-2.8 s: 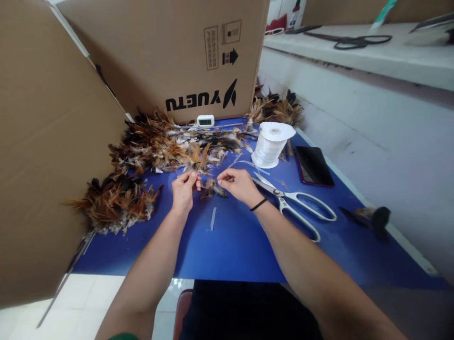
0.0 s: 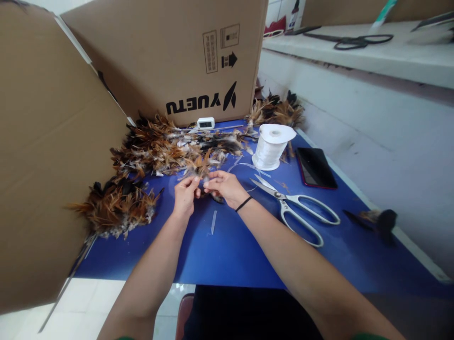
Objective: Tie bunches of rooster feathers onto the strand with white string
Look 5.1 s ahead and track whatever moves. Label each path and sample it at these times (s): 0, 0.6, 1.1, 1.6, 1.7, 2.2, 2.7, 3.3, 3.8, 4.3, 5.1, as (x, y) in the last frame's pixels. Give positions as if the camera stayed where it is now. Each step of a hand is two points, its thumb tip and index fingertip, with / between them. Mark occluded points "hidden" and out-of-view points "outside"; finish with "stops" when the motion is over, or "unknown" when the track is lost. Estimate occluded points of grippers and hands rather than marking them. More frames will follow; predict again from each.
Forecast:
bunch of brown rooster feathers: (201, 167) (205, 168) (207, 168) (210, 168) (210, 168) (208, 170) (215, 174) stops
left hand: (201, 177)/(201, 179) (201, 180)/(204, 183) (203, 182)/(207, 179) (203, 182)/(207, 177) (201, 182)/(206, 177) (208, 180)/(210, 184) (217, 186)/(217, 190) stops
right hand: (204, 185)/(209, 178) (208, 176)/(211, 177) (209, 177)/(213, 178) (209, 176)/(214, 179) (209, 177)/(213, 179) (218, 184)/(219, 183) (217, 184)/(218, 185) (217, 185)/(218, 187) (219, 185)/(221, 185) (216, 186)/(219, 186) (220, 187)/(220, 184)

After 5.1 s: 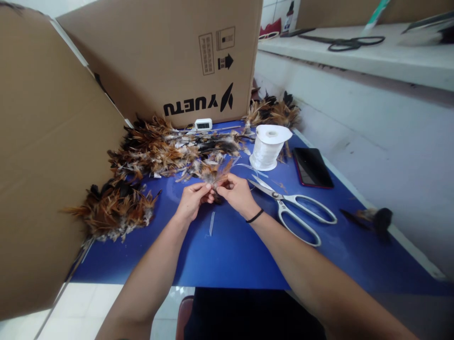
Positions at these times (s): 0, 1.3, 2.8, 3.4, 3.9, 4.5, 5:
bunch of brown rooster feathers: (214, 175) (212, 174) (194, 169) (214, 176) (220, 179) (219, 181) (200, 170)
left hand: (213, 186)/(214, 190) (214, 186)/(215, 190) (197, 177)/(198, 179) (213, 186)/(215, 192) (217, 189)/(217, 197) (216, 189)/(216, 198) (202, 181)/(203, 186)
right hand: (218, 188)/(217, 185) (216, 187)/(215, 187) (229, 165)/(224, 163) (208, 188)/(210, 192) (212, 189)/(217, 191) (212, 190)/(215, 189) (216, 180)/(215, 178)

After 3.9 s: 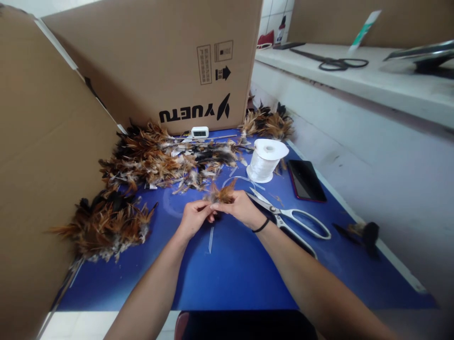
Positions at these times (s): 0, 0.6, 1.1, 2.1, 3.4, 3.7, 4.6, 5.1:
bunch of brown rooster feathers: (220, 195) (219, 196) (199, 185) (174, 176) (175, 176) (171, 175) (201, 184) (196, 183)
left hand: (216, 205)/(216, 213) (216, 204)/(216, 213) (201, 196)/(203, 200) (177, 185)/(178, 187) (179, 185)/(180, 186) (179, 185)/(180, 186) (201, 195)/(202, 197) (196, 192)/(196, 193)
right hand: (212, 207)/(217, 207) (212, 206)/(215, 204) (216, 195)/(214, 192) (208, 177)/(207, 178) (201, 167)/(197, 170) (193, 167)/(195, 166) (213, 196)/(211, 199) (206, 196)/(206, 199)

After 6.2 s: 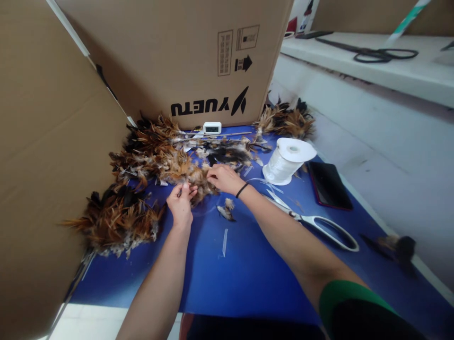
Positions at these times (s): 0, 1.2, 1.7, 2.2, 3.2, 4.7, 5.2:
bunch of brown rooster feathers: (192, 178) (209, 182) (203, 182) (208, 182) (209, 185) (210, 185) (203, 182)
left hand: (189, 183)/(189, 184) (209, 191)/(209, 193) (206, 190)/(205, 191) (214, 195)/(214, 196) (219, 197)/(219, 200) (215, 197)/(217, 206) (202, 188)/(204, 190)
right hand: (208, 178)/(207, 180) (218, 184)/(222, 187) (237, 180)/(232, 179) (216, 191)/(219, 195) (228, 190)/(231, 193) (232, 188)/(234, 192) (229, 194)/(225, 194)

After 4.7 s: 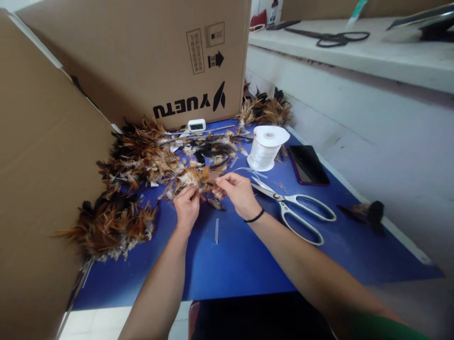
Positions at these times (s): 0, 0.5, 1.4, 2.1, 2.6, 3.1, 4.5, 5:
left hand: (202, 190)/(206, 199) (189, 184)/(192, 186) (196, 185)/(195, 187) (194, 188)/(197, 192) (197, 190)/(201, 193) stops
right hand: (216, 179)/(219, 183) (216, 186)/(213, 187) (202, 186)/(201, 190) (213, 186)/(214, 192) (215, 184)/(215, 188) (213, 187)/(214, 190) (212, 187)/(212, 194) (224, 180)/(225, 190)

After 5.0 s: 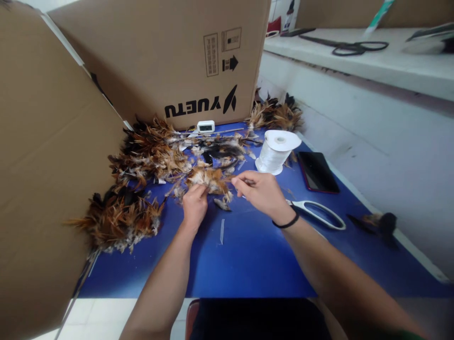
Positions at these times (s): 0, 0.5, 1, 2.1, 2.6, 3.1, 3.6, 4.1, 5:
bunch of brown rooster feathers: (206, 179) (203, 178) (206, 178) (205, 181) (209, 183) (219, 187) (220, 187) (217, 187) (216, 185)
white string: (254, 172) (254, 172) (254, 172) (248, 171) (244, 199) (246, 203) (244, 204) (246, 203) (240, 206)
left hand: (208, 189)/(211, 193) (208, 187)/(207, 192) (215, 189)/(212, 191) (217, 190)/(216, 192) (223, 194)/(223, 196) (235, 200)/(232, 203) (236, 200)/(231, 206) (234, 200)/(230, 205) (226, 201)/(229, 210)
right hand: (234, 181)/(234, 190) (254, 203)/(248, 205) (264, 216)/(261, 222) (253, 174)/(253, 177) (244, 199)/(245, 201) (245, 199)/(240, 199) (241, 200)/(241, 201) (244, 200)/(241, 199) (242, 206)/(241, 209)

